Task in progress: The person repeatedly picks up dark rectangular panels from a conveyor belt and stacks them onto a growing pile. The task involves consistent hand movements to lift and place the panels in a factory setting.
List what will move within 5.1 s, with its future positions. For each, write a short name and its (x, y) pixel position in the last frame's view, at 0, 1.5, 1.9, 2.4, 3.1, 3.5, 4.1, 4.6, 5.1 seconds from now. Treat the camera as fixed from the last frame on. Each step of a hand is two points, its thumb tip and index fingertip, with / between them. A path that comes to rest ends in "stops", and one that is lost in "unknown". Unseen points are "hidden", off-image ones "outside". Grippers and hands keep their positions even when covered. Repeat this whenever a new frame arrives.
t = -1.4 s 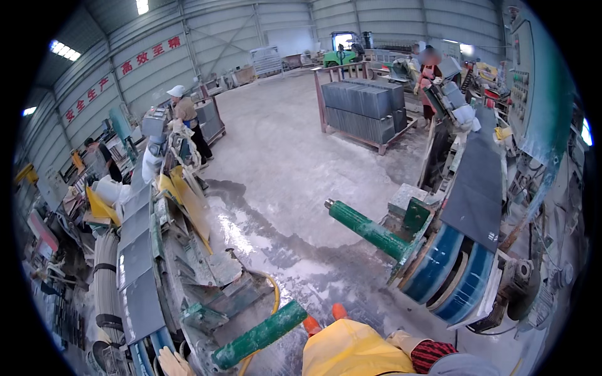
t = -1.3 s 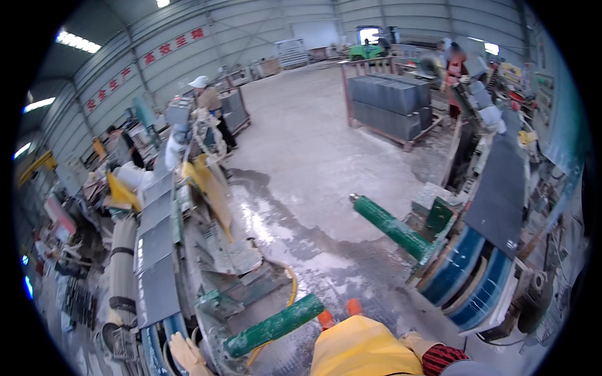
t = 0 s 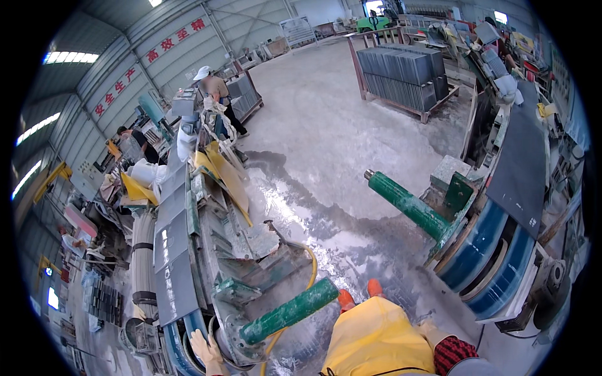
left hand: (209, 337)/(196, 329) (210, 328)/(196, 320) (207, 327)/(196, 324) (211, 329)/(200, 328) (218, 337)/(199, 330) (217, 339)/(199, 332) (213, 332)/(197, 325) (201, 319)/(196, 314) (200, 322)/(194, 317)

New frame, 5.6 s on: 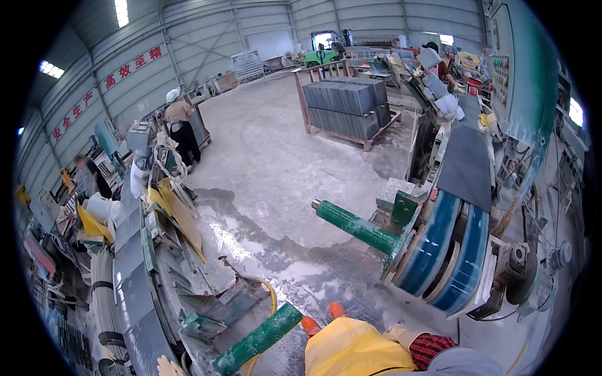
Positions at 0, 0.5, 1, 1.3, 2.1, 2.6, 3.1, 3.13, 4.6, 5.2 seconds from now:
dark gray stone panel: (150, 346) (150, 346) (150, 346) (150, 346) (150, 346) (150, 346) (150, 346) (150, 346) (150, 346) (107, 313)
left hand: (173, 364)/(165, 359) (173, 365)/(165, 359) (174, 367)/(166, 362) (176, 368)/(168, 363) (178, 374)/(167, 366) (179, 375)/(170, 370) unknown
right hand: (381, 336)/(383, 334) (382, 336)/(385, 335) (381, 337)/(384, 336) (381, 336)/(384, 336) (384, 336)/(390, 334) (382, 335)/(387, 334) (383, 334)/(388, 333) (383, 334)/(388, 333) (387, 331)/(390, 333) (352, 287)/(356, 289)

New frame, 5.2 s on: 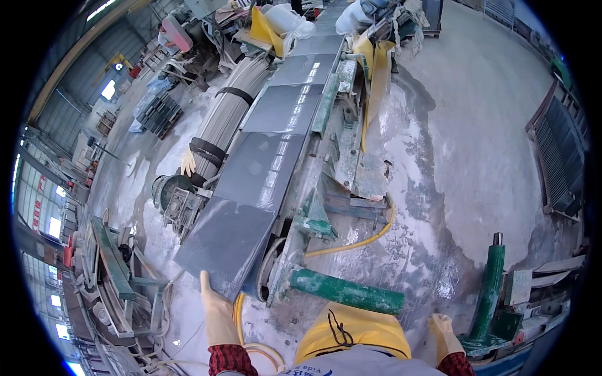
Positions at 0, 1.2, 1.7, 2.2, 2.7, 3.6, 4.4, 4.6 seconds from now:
dark gray stone panel: (224, 244) (444, 266) (496, 371) outside (508, 371) (512, 369) hidden hidden
left hand: (205, 270)/(219, 266) (410, 277)/(420, 272) (503, 345)/(500, 334) (455, 264)/(460, 267) (412, 258)/(424, 258) (443, 275)/(435, 267) (229, 252)/(230, 247) (232, 228)/(239, 226)
right hand: (433, 314)/(431, 319) (415, 312)/(419, 287) outside outside outside unknown

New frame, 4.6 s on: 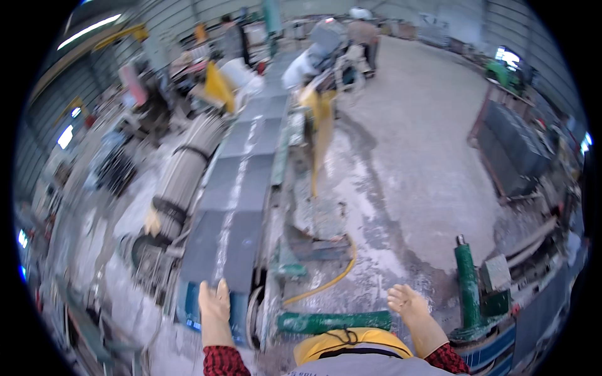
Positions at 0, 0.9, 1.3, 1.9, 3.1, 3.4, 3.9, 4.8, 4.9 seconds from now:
dark gray stone panel: (222, 249) (239, 229) (252, 238) (488, 314) (512, 353) (512, 350) (513, 350) (527, 338) (520, 344)
left hand: (210, 282)/(215, 280) (205, 227)/(215, 225) (259, 252)/(271, 244) (466, 307)/(460, 303) (476, 288)/(465, 284) (475, 289)/(465, 285) (470, 292)/(459, 287) (442, 293)/(429, 290) (400, 289)/(392, 283)
right hand: (408, 286)/(396, 288) (408, 291)/(399, 292) (397, 293)/(384, 292) (477, 340)/(474, 329) (487, 363)/(488, 363) (485, 361)/(486, 361) (485, 363)/(486, 361) (514, 344)/(502, 347) (491, 305)/(478, 308)

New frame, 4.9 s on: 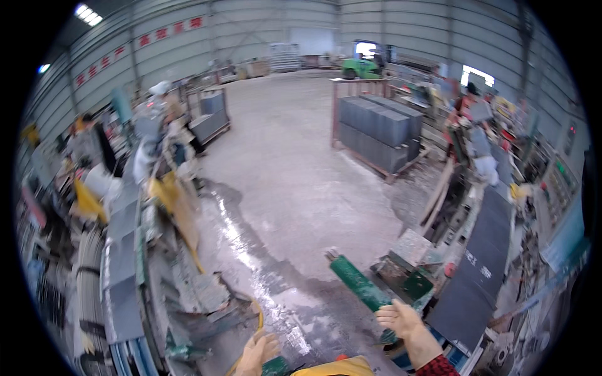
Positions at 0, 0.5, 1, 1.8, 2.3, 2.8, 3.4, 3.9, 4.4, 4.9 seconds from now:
left hand: (266, 336)/(264, 331) (126, 373)/(129, 372) (141, 344)/(129, 340) (141, 346)/(132, 343) (143, 352)/(135, 344) (149, 354)/(141, 345) (147, 359)/(138, 351) stops
right hand: (398, 301)/(384, 310) (276, 325)/(273, 330) (316, 332)/(310, 336) (321, 330)/(318, 332) (332, 332)/(326, 335) (329, 334)/(322, 338) (322, 335)/(321, 341) (327, 337)/(325, 342) (324, 338)/(320, 342) (328, 340)/(325, 344)

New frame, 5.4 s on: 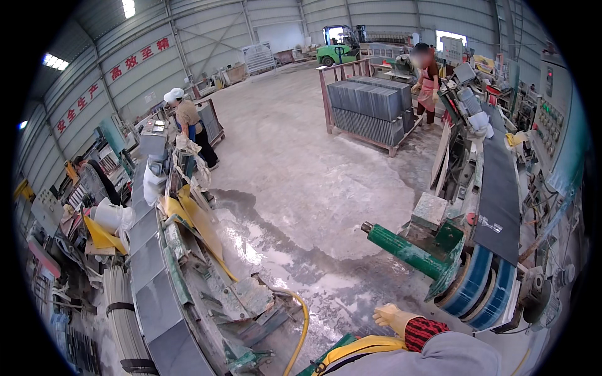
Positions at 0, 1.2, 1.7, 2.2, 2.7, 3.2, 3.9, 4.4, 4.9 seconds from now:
dark gray stone panel: (179, 352) (179, 352) (179, 352) (179, 352) (179, 352) (179, 352) outside outside outside
right hand: (374, 308)/(373, 313) (376, 312)/(373, 316) (376, 311)/(373, 317) (378, 313)/(376, 317) (365, 316)/(369, 316) (362, 328)/(361, 322) (365, 320)/(363, 314) (371, 304)/(373, 307) (346, 303)/(344, 305)

